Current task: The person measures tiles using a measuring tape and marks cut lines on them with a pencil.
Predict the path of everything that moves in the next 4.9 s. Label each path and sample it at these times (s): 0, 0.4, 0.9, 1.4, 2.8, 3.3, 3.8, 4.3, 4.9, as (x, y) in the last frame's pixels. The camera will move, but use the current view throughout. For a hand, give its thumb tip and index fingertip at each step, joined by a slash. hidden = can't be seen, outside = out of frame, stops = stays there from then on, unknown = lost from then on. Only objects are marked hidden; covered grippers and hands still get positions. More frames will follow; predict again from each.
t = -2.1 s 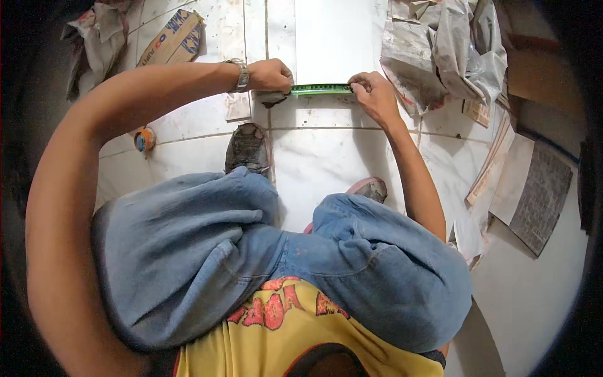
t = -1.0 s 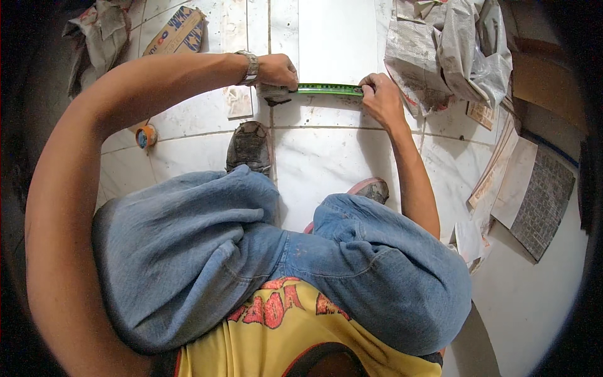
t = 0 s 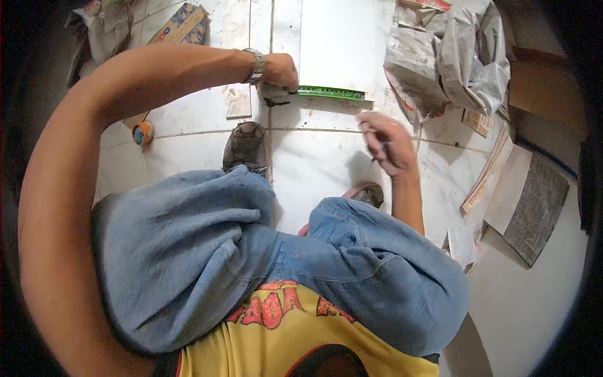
measuring tape with green blade: (280, 93) (279, 93) (278, 92) (278, 92) outside outside outside outside outside
blue pencil: (381, 151) (399, 122) (386, 106) (383, 102) outside outside outside outside outside
left hand: (293, 89)/(288, 90) (293, 88)/(288, 90) (292, 88)/(288, 89) (293, 89)/(290, 87) outside outside outside outside outside
right hand: (373, 118)/(360, 120) (402, 104)/(384, 110) (378, 99)/(375, 101) (375, 97)/(375, 100) outside outside outside outside outside

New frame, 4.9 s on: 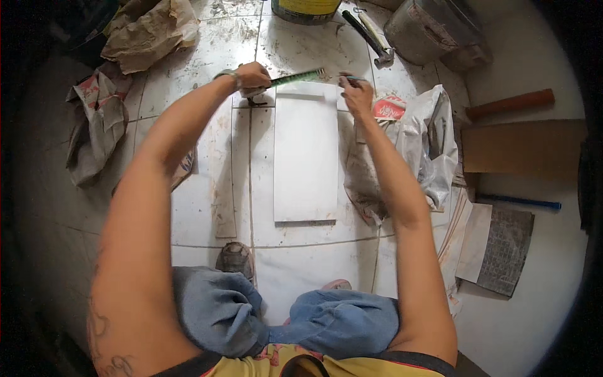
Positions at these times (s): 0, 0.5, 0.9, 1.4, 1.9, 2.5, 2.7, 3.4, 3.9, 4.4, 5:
measuring tape with green blade: (254, 90) (173, 205) (175, 254) stops
blue pencil: (351, 78) (387, 233) (343, 236) (340, 217) (328, 215) stops
narrow white tile strip: (222, 165) (222, 165) (223, 170) (282, 149) (326, 166) (321, 163) (319, 160) stops
left hand: (268, 82)/(264, 83) (187, 190)/(180, 188) (226, 155)/(205, 138) (290, 120)/(268, 117) (321, 134)/(296, 125) (307, 103)/(285, 81) (301, 85)/(293, 78) (302, 81)/(308, 75) (302, 83)/(305, 72) (305, 90)/(302, 69) (304, 89)/(301, 67)
right hand: (341, 77)/(340, 77) (374, 235)/(372, 234) (343, 240)/(340, 235) (330, 225)/(336, 215) (315, 220)/(334, 205) stops

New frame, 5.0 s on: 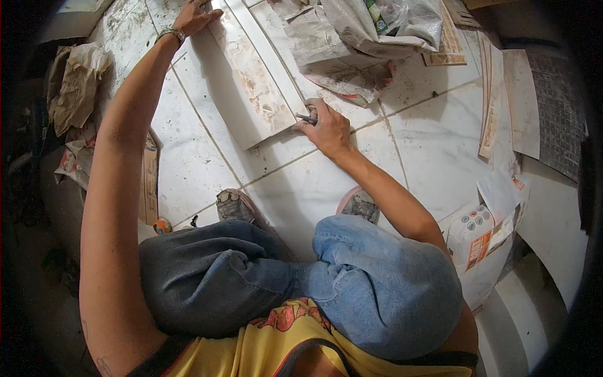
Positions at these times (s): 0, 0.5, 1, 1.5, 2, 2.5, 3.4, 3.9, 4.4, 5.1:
blue pencil: (306, 118) (307, 119) (309, 119) (311, 118) (293, 37) (264, 38) (324, 139) (280, 59) (242, 2) (326, 136)
left hand: (219, 14)/outside (221, 15)/(208, 1) (225, 14)/(211, 0) (244, 37)/(224, 8) (251, 56)/(224, 9) (253, 57)/(226, 11) (242, 31)/(217, 4) (251, 56)/(224, 9) (251, 56)/(225, 9) (249, 48)/(225, 20)
right hand: (299, 126)/(308, 105) (299, 126)/(310, 105) (303, 126)/(312, 106) (304, 126)/(313, 104) (279, 36)/(280, 35) (260, 37)/(255, 32) (321, 143)/(326, 138) (278, 61)/(275, 55) (237, 7)/(237, 0) (338, 145)/(333, 140)

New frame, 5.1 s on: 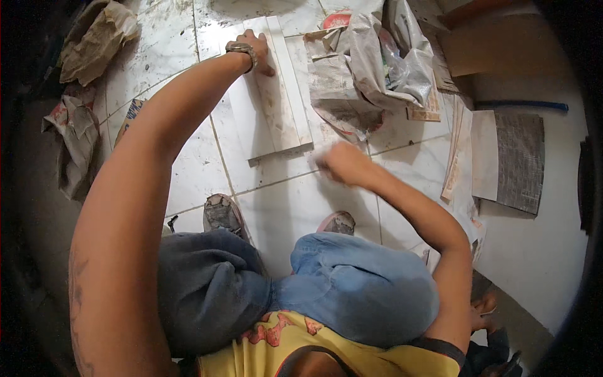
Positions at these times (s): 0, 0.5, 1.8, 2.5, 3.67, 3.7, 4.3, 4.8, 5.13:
blue pencil: (320, 162) (381, 176) (446, 102) (443, 107) hidden hidden (539, 193) (534, 209) (531, 215)
narrow white tile strip: (272, 85) (274, 81) (180, 127) (196, 126) stops
white tile with brown dust stains: (427, 104) (427, 104) (414, 81) (418, 78) (449, 98) (454, 99) (502, 148) (500, 147) (491, 162)
left hand: (272, 72)/(258, 40) (283, 60)/(259, 41) (179, 109)/(165, 82) (399, 140)/(394, 135) (423, 133)/(425, 132) (429, 136)/(430, 134) (451, 163)/(458, 140) (481, 152)/(490, 123) (486, 74)/(475, 53)
right hand: (329, 172)/(325, 167) (381, 181)/(380, 176) (414, 105)/(430, 104) (422, 104)/(430, 107) (472, 124)/(461, 121) (483, 128)/(470, 119) (524, 175)/(513, 176) (537, 203)/(522, 189) (529, 215)/(512, 198)

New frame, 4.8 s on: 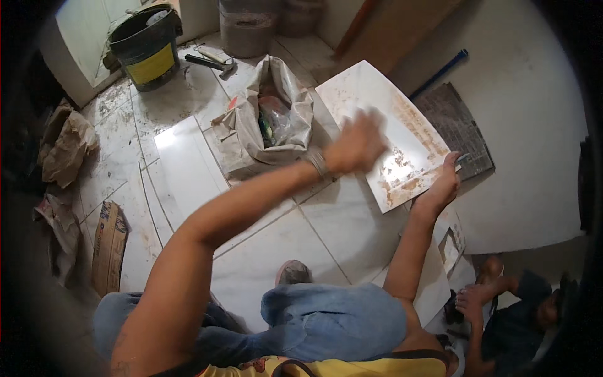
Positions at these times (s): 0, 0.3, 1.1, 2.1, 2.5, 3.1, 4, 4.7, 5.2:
blue pencil: (462, 159) (459, 167) (437, 159) (453, 114) (450, 143) (401, 142) (280, 149) (249, 176) (246, 174)
white tile with brown dust stains: (387, 134) (379, 151) (361, 129) (378, 160) (351, 87) (325, 143) (236, 185) (181, 184) (179, 180)
left hand: (380, 150)/(379, 121) (356, 82)/(343, 72) (383, 185)/(386, 149) (361, 128)/(358, 107) (334, 74)/(325, 78) (360, 122)/(365, 85) (238, 169)/(257, 138) (183, 189)/(186, 195) (182, 200)/(180, 192)
right hand: (458, 152)/(440, 153) (454, 168)/(432, 168) (430, 154)/(408, 150) (457, 129)/(440, 134) (461, 131)/(451, 125) (347, 167)/(342, 174) (292, 166)/(296, 162) (233, 193)/(230, 185) (232, 190)/(230, 182)

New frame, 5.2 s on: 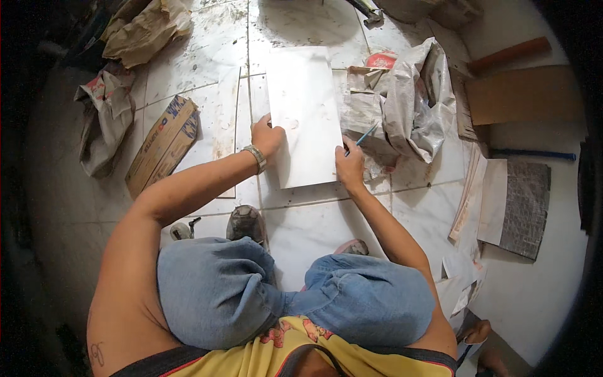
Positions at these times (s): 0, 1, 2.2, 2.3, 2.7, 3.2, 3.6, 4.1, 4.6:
measuring tape with green blade: (181, 231) (186, 224) (294, 204) (292, 210) (283, 196) (262, 194) (264, 187) stops
blue pencil: (363, 138) (339, 203) (312, 198) (314, 208) (318, 188) (337, 176) (341, 169) (341, 167) (369, 167)
white tile with brown dust stains: (304, 117) (303, 138) stops
left hand: (280, 131)/(279, 119) (188, 235)/(189, 212) (309, 211)/(308, 185) (303, 218)/(307, 183) (289, 201)/(288, 182) (273, 186)/(269, 189) (274, 180)/(271, 182) stops
right hand: (342, 146)/(341, 136) (327, 204)/(323, 197) (301, 193)/(299, 198) (300, 200)/(299, 203) (303, 193)/(302, 191) (327, 178)/(327, 175) (336, 171)/(335, 168) (337, 169)/(336, 167) (378, 154)/(362, 163)

